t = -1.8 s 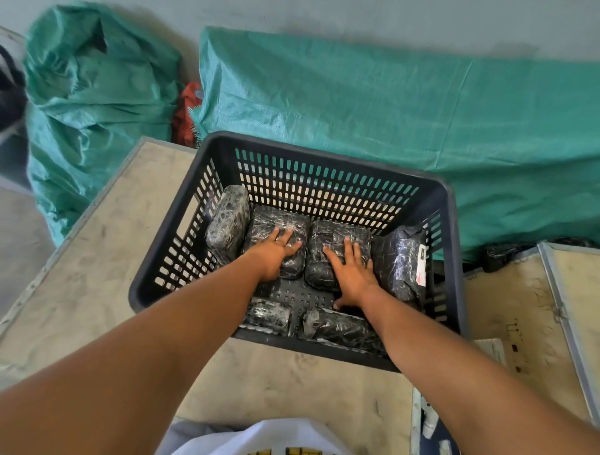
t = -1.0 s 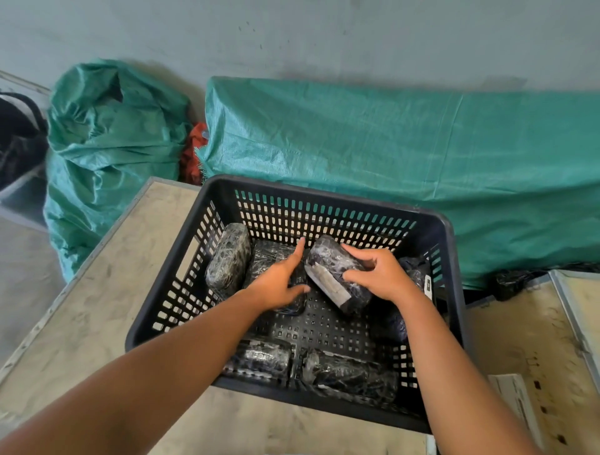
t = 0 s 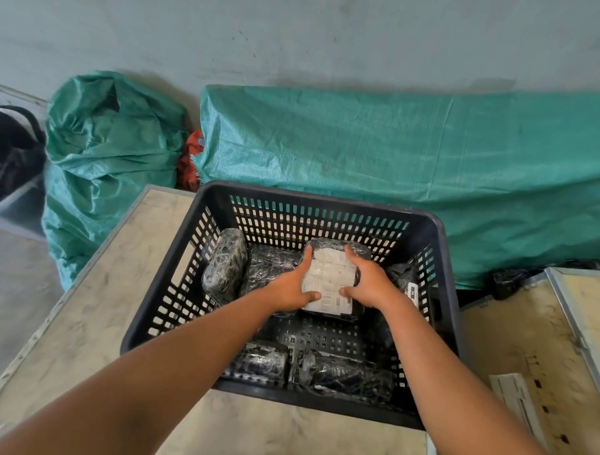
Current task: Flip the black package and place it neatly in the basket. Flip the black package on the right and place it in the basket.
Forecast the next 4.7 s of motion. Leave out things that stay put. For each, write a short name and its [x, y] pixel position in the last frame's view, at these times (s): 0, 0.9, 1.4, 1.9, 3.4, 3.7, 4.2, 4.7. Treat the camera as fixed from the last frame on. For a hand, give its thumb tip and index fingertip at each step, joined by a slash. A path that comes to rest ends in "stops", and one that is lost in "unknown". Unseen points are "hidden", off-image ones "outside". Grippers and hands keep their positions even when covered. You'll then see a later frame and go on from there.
black wrapped package with white label: [333, 279] [337, 291] [337, 295] [336, 310] hidden hidden hidden hidden
black wrapped package with pinkish label: [398, 296] [398, 296] [390, 304] [393, 305] [339, 278] [339, 278] [337, 278] [337, 287]
left hand: [320, 298]/[308, 245] [324, 304]/[315, 269] [322, 318]/[324, 286] [367, 360]/[358, 283] [336, 305]/[328, 250] [323, 314]/[325, 251] [321, 315]/[323, 264] [323, 359]/[334, 334]
right hand: [339, 295]/[347, 246] [342, 304]/[342, 279] [372, 310]/[389, 270] [384, 301]/[406, 264] [340, 303]/[363, 257] [337, 305]/[362, 261] [348, 306]/[364, 260] [363, 392]/[357, 372]

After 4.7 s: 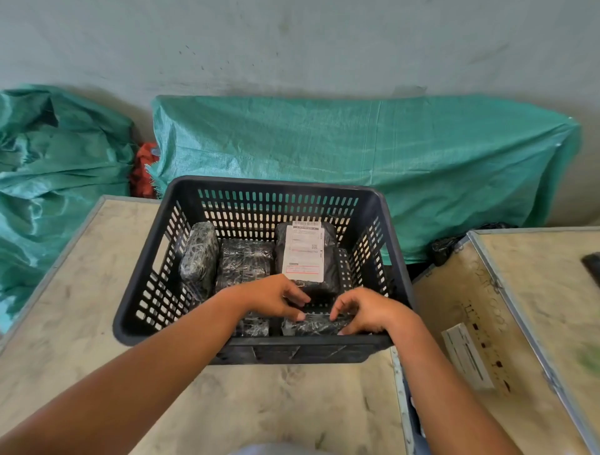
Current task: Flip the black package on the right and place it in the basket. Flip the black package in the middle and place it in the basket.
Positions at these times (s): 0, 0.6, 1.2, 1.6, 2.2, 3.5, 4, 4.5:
black wrapped package with white label: [317, 325] [319, 309] [315, 280] [313, 246] stops
left hand: [302, 317]/[309, 298] [296, 310]/[315, 284] [292, 253]/[292, 226] [292, 276]/[293, 230] [293, 281]/[296, 237] [165, 253]/[167, 229] [155, 256]/[159, 233] [155, 254]/[160, 232]
right hand: [339, 338]/[331, 322] [337, 310]/[327, 290] [330, 289]/[329, 269] [324, 251]/[325, 231] [315, 280]/[332, 234] [232, 259]/[230, 239] [242, 304]/[231, 259] [233, 278]/[223, 246]

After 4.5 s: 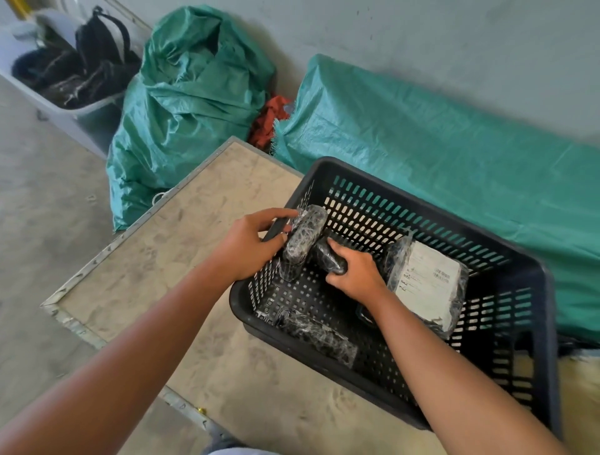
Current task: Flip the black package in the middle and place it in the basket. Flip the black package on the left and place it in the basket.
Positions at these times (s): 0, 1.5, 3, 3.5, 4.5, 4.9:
black wrapped package with white label: [330, 256] [403, 272] [344, 269] [340, 270] [336, 292] [336, 292]
black bubble-wrapped package with white label: [303, 240] hidden [304, 235] [304, 235] [305, 245] [338, 278]
left hand: [284, 232]/[298, 214] [366, 242]/[382, 222] [315, 265]/[326, 256] [348, 255]/[360, 217] [282, 249]/[289, 209] [280, 254]/[289, 213]
right hand: [329, 278]/[331, 240] [444, 284]/[454, 243] [356, 299]/[358, 265] [341, 278]/[353, 263] [291, 254]/[311, 231] [355, 283]/[361, 250]

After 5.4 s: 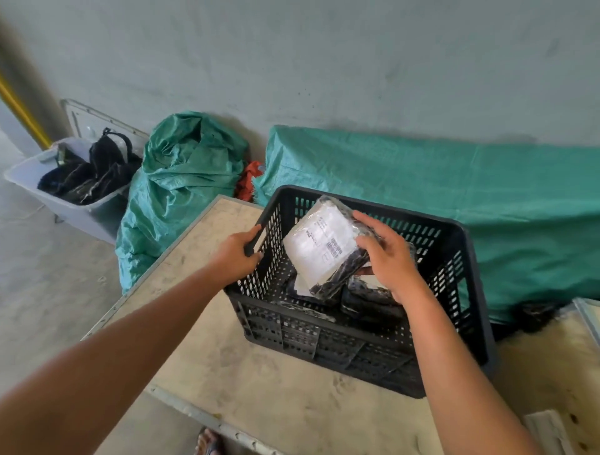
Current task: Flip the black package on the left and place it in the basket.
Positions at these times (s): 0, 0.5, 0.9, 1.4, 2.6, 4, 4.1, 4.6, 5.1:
black bubble-wrapped package with white label: [325, 246] [329, 229] [320, 238] [319, 252] [318, 258] stops
black wrapped package with white label: [305, 311] [305, 311] [305, 311] [305, 311] [304, 308] [329, 255] [328, 251] [334, 238] [322, 246]
left hand: [260, 252]/[261, 227] [305, 228]/[318, 204] [308, 242]/[313, 222] [311, 282]/[305, 244] [287, 311]/[299, 295] [302, 262]/[306, 220] [302, 258]/[309, 219] [310, 238]/[315, 219] [309, 257]/[306, 230]
right hand: [356, 235]/[351, 212] [373, 205]/[370, 188] [330, 252]/[342, 225] [321, 272]/[337, 240] [328, 313]/[316, 300] [354, 243]/[361, 223] [348, 245]/[364, 217] [324, 267]/[352, 227] [324, 266]/[343, 239]

